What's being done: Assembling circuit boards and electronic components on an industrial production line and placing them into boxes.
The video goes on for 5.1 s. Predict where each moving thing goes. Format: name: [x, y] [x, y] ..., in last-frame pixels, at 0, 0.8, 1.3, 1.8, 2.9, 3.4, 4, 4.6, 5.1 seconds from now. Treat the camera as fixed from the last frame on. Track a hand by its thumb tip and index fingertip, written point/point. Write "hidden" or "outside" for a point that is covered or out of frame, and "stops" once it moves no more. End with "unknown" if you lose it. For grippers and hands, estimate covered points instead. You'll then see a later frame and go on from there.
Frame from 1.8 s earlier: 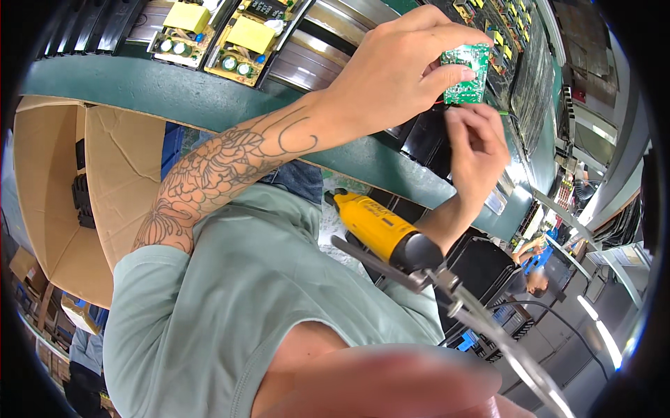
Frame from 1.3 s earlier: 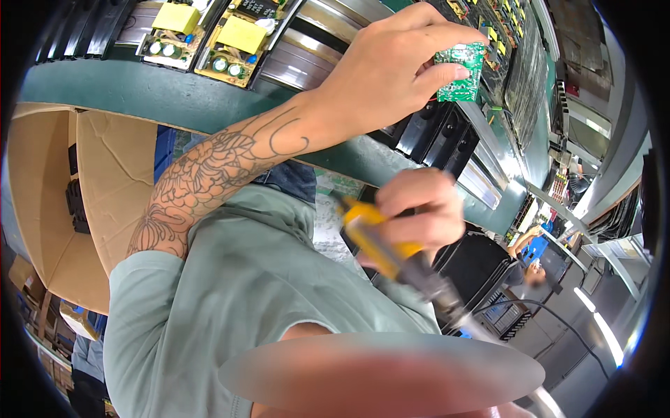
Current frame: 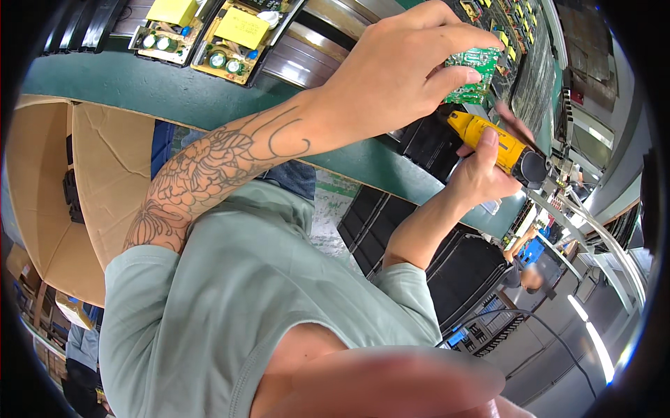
yellow pneumatic hand tool: [494, 144] [409, 215] stops
green circuit board with yellow transformer: [470, 75] [426, 161] [438, 142] [429, 141] [365, 85] [228, 23] [221, 13] stops
green circuit board with yellow transformer: hidden hidden hidden hidden hidden outside outside outside [559, 67]
black plastic casing: [398, 136] [420, 143] [419, 140] [413, 144] [371, 81] [231, 23] [223, 17] stops
black plastic casing: [424, 139] hidden hidden hidden [449, 158] [413, 114] [400, 109] stops
black plastic casing: [447, 157] [447, 157] [447, 157] hidden [473, 162] [439, 134] [429, 129] stops
assembled circuit board in black casing: [171, 18] [171, 18] [171, 18] [171, 18] [171, 18] [101, 8] [110, 4] stops
left hand: [471, 68]/[497, 37] [390, 134]/[482, 103] [387, 139]/[476, 79] [401, 141]/[475, 84] [322, 98]/[403, 57] [219, 73]/outside [403, 74]/[435, 52] [436, 11]/outside outside/[482, 18]
right hand: [491, 130]/[516, 121] [409, 180]/[445, 144] [416, 164]/[445, 125] [419, 166]/[442, 130] [472, 161]/[493, 155] [443, 124]/[456, 118] outside outside [456, 100]/[470, 75]

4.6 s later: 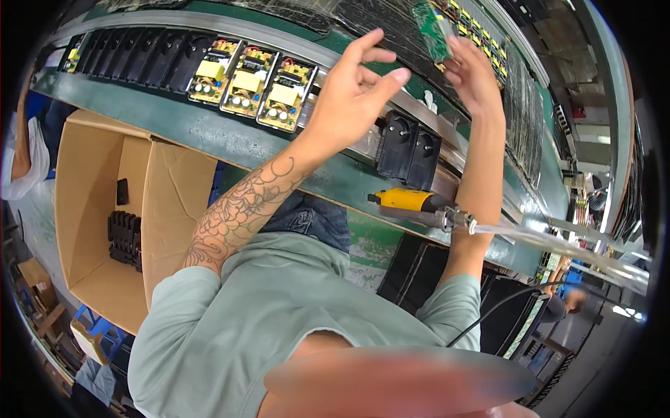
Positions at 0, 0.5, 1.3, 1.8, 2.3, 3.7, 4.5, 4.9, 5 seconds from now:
yellow pneumatic hand tool: [410, 201] [410, 201] [410, 201] [410, 201] [410, 201] [410, 201] [410, 201] [413, 229] [432, 217]
green circuit board with yellow transformer: [432, 31] [432, 76] [413, 73] [427, 88] [422, 88] [413, 88] [389, 88] [379, 84] [381, 83]
left hand: [403, 78]/[400, 58] [417, 57]/[425, 72] [410, 57]/[396, 38] [428, 68]/[421, 55] [424, 71]/[401, 38] [425, 87]/[402, 29] [401, 90]/[388, 48] stops
right hand: [451, 47]/[446, 44] [429, 130]/[434, 112] [439, 132]/[443, 136] [434, 126]/[444, 122] [438, 129]/[445, 126] [407, 124]/[412, 124] [409, 134]/[414, 124] [405, 266]/[398, 222] [408, 239]/[425, 189]

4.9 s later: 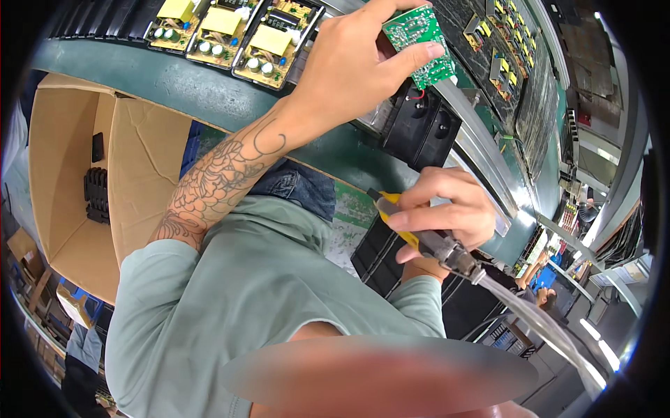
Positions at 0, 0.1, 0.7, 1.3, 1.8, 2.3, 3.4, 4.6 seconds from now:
yellow pneumatic hand tool: [414, 223] [439, 216] [476, 131] [476, 133] [476, 130] [402, 243] [402, 243] [491, 137]
green circuit board with yellow transformer: [421, 47] [424, 48] [424, 47] [425, 48] [422, 46] [429, 55] [433, 60] [426, 57]
left hand: [434, 51]/[424, 7] [436, 54]/[426, 10] [436, 54]/[425, 11] [437, 52]/[425, 11] [433, 52]/[422, 10] [440, 62]/[436, 20] [438, 67]/[430, 28] [433, 67]/[424, 25]
right hand: [400, 267]/[403, 220] [410, 241]/[444, 191] [470, 118]/[499, 102] [473, 119]/[500, 105] [477, 120]/[504, 106] [461, 119]/[466, 107] unknown

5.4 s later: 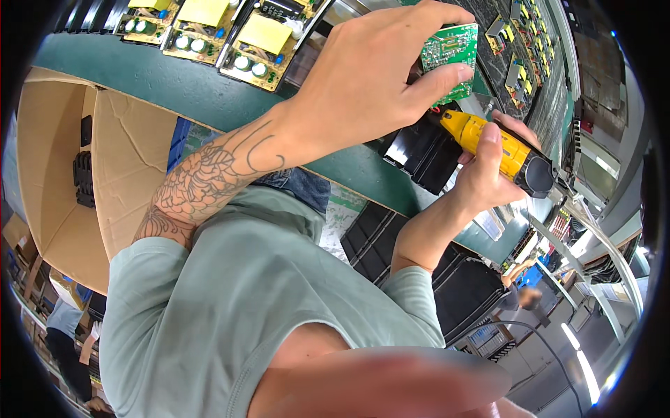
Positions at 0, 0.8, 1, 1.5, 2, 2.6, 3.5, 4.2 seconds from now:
yellow pneumatic hand tool: [494, 148] [440, 228] stops
green circuit board with yellow transformer: [448, 63] [430, 158] [411, 154] [423, 142] [419, 143] [411, 130] hidden hidden
green circuit board with yellow transformer: hidden hidden hidden hidden hidden hidden [504, 34] [481, 86]
black plastic casing: [412, 143] [434, 127] [407, 140] [411, 139] [405, 137] [412, 135] [333, 66] [333, 66]
left hand: [462, 74]/[463, 16] [407, 140]/[483, 114] [374, 129]/[458, 88] [375, 141]/[469, 68] [375, 144]/[467, 69] [377, 137]/[459, 87] [441, 108]/[473, 94] [497, 69]/[497, 80]
right hand: [488, 127]/[507, 111] [426, 178]/[449, 137] [416, 176]/[437, 142] [419, 166]/[440, 149] [407, 183]/[441, 153] [397, 165]/[428, 125] [491, 33]/[510, 36] [464, 151]/[479, 129]

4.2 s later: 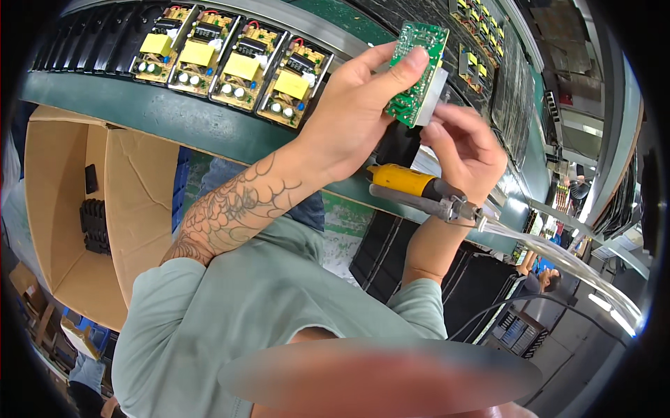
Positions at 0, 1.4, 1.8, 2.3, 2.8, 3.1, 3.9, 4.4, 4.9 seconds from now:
yellow pneumatic hand tool: [411, 183] [411, 183] [411, 183] [411, 183] [411, 183] [411, 183] [411, 183] [407, 201] [456, 136]
green circuit board with yellow transformer: [418, 73] [444, 79] [449, 84] [450, 84] [453, 89] [450, 88] [426, 90] [412, 77] [408, 74]
left hand: [416, 52]/[429, 63] [460, 95]/[440, 58] [469, 91]/[443, 52] [466, 92]/[448, 54] [460, 98]/[446, 67] [460, 102]/[439, 68] [434, 103]/[424, 67] [425, 87]/[414, 57] [426, 82]/[412, 55]
right hand: [424, 134]/[429, 110] [417, 138]/[426, 130] [431, 138]/[434, 130] [437, 128]/[443, 125] [419, 122]/[427, 119] [421, 119]/[427, 114] [417, 122]/[422, 120] [400, 241]/[406, 192] [445, 120]/[483, 118]

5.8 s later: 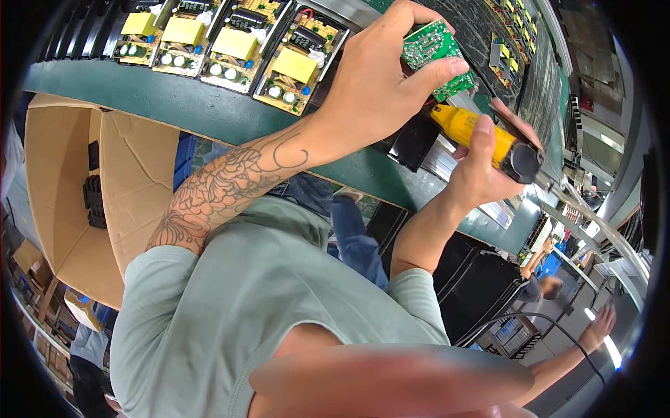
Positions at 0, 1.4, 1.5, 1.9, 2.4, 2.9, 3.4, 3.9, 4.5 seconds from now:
yellow pneumatic hand tool: [485, 139] [455, 204] [455, 204] [455, 204] [393, 233] [501, 156] [492, 152] [493, 150] [481, 155]
green circuit board with yellow transformer: [439, 60] [448, 69] [447, 70] [451, 79] [450, 79] [447, 75] [448, 77] [447, 77] [428, 79]
left hand: [456, 66]/[440, 36] [445, 92]/[455, 57] [444, 93]/[455, 58] [448, 95]/[462, 63] [445, 97]/[467, 64] [449, 99]/[463, 60] [448, 100]/[466, 60] [448, 103]/[463, 62] [422, 89]/[447, 61]
right hand: [480, 121]/[514, 126] [437, 116]/[443, 110] [436, 118]/[442, 112] [434, 126]/[437, 118] [375, 248]/[370, 209] [504, 136]/[533, 141] [484, 119]/[513, 125] [486, 120]/[511, 128] [480, 128]/[514, 134]

